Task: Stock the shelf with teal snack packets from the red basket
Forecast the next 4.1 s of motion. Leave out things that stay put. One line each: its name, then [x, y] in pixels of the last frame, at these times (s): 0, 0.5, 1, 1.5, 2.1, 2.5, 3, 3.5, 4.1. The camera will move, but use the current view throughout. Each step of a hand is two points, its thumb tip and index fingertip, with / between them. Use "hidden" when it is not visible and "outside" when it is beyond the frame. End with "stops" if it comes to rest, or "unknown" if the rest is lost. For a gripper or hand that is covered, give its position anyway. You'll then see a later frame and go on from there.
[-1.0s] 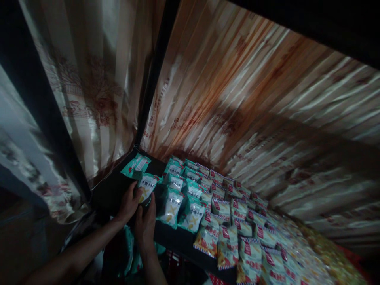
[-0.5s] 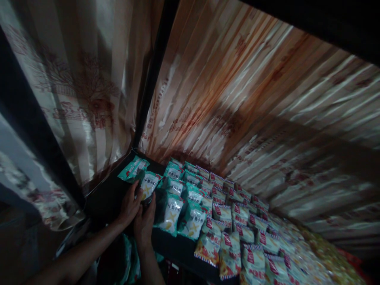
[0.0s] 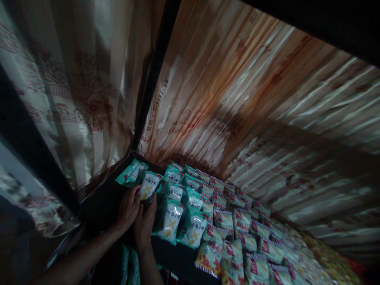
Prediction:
teal snack packet: [150, 184] [153, 175] [156, 170] [156, 167] [155, 163] [159, 164] stops
left hand: [139, 192]/[142, 187] [143, 181]/[146, 178] [147, 175]/[150, 173] [146, 173]/[150, 170] [146, 172]/[151, 167] [149, 172]/[153, 168] [148, 172]/[154, 168] [149, 174]/[155, 168] [151, 175]/[155, 169]
right hand: [144, 206]/[154, 194] [147, 193]/[157, 183] [150, 186]/[160, 177] [150, 182]/[160, 173] [150, 177]/[158, 169] [151, 179]/[159, 172] stops

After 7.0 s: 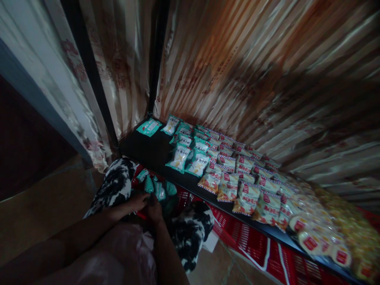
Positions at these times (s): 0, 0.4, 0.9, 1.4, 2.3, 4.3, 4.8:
teal snack packet: hidden hidden hidden hidden [150, 188] [147, 168] [148, 162]
left hand: [145, 202]/[152, 197] [146, 202]/[154, 196] [148, 200]/[154, 196] [150, 200]/[156, 190] unknown
right hand: [149, 202]/[149, 194] [151, 198]/[151, 194] [157, 197]/[153, 196] [160, 194]/[156, 193] [159, 184]/[155, 179] unknown

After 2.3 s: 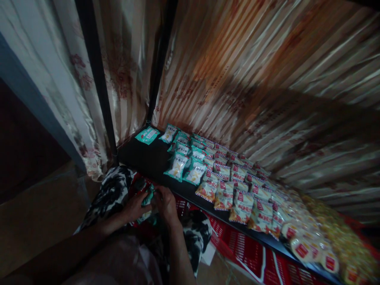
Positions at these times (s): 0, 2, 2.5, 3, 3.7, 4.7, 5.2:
teal snack packet: [148, 197] [146, 176] [148, 171] [150, 174] [151, 175] [154, 180] [151, 176]

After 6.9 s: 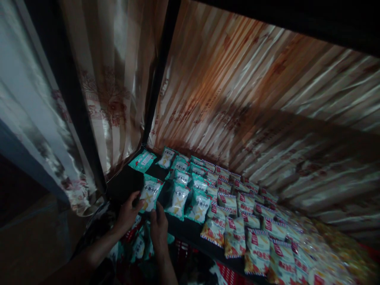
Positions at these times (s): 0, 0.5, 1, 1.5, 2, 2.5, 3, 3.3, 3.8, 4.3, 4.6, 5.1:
teal snack packet: [150, 193] [150, 191] [151, 189] [153, 184] [155, 179] [157, 175] [159, 172] [161, 169] [163, 167] stops
left hand: [143, 199]/[141, 192] [143, 197]/[141, 191] [144, 195]/[143, 189] [147, 190]/[145, 184] [149, 184]/[147, 179] [151, 180]/[149, 174] [153, 177]/[152, 171] [155, 175]/[154, 169] [157, 173]/[156, 168] stops
right hand: [154, 208]/[155, 200] [154, 204]/[155, 199] [153, 204]/[158, 195] [152, 202]/[159, 192] [153, 198]/[158, 187] [154, 195]/[160, 183] [156, 192]/[161, 180] [157, 189]/[162, 178] [159, 186]/[164, 176] [160, 183]/[164, 176] stops

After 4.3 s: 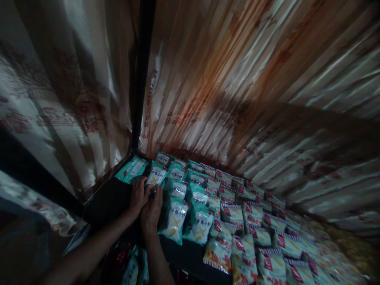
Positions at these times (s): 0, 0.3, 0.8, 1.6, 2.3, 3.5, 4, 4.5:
left hand: [148, 185]/[148, 180] [149, 185]/[148, 179] [149, 185]/[150, 178] [149, 185]/[150, 178] [149, 185]/[148, 178] [124, 273]/[138, 263] unknown
right hand: [151, 198]/[157, 187] [152, 197]/[156, 186] [152, 197]/[156, 185] [152, 196]/[156, 184] [147, 206]/[152, 192] outside/[130, 269] unknown

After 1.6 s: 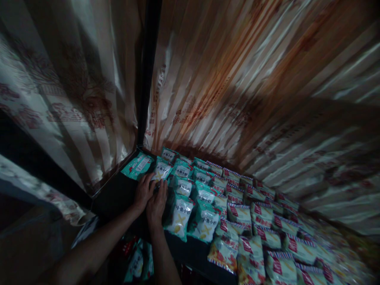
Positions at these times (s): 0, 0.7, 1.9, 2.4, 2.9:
left hand: [154, 181]/[155, 175] [154, 181]/[153, 174] [130, 265]/[143, 256] unknown
right hand: [157, 193]/[161, 181] [153, 202]/[158, 188] [141, 279]/[135, 262] unknown

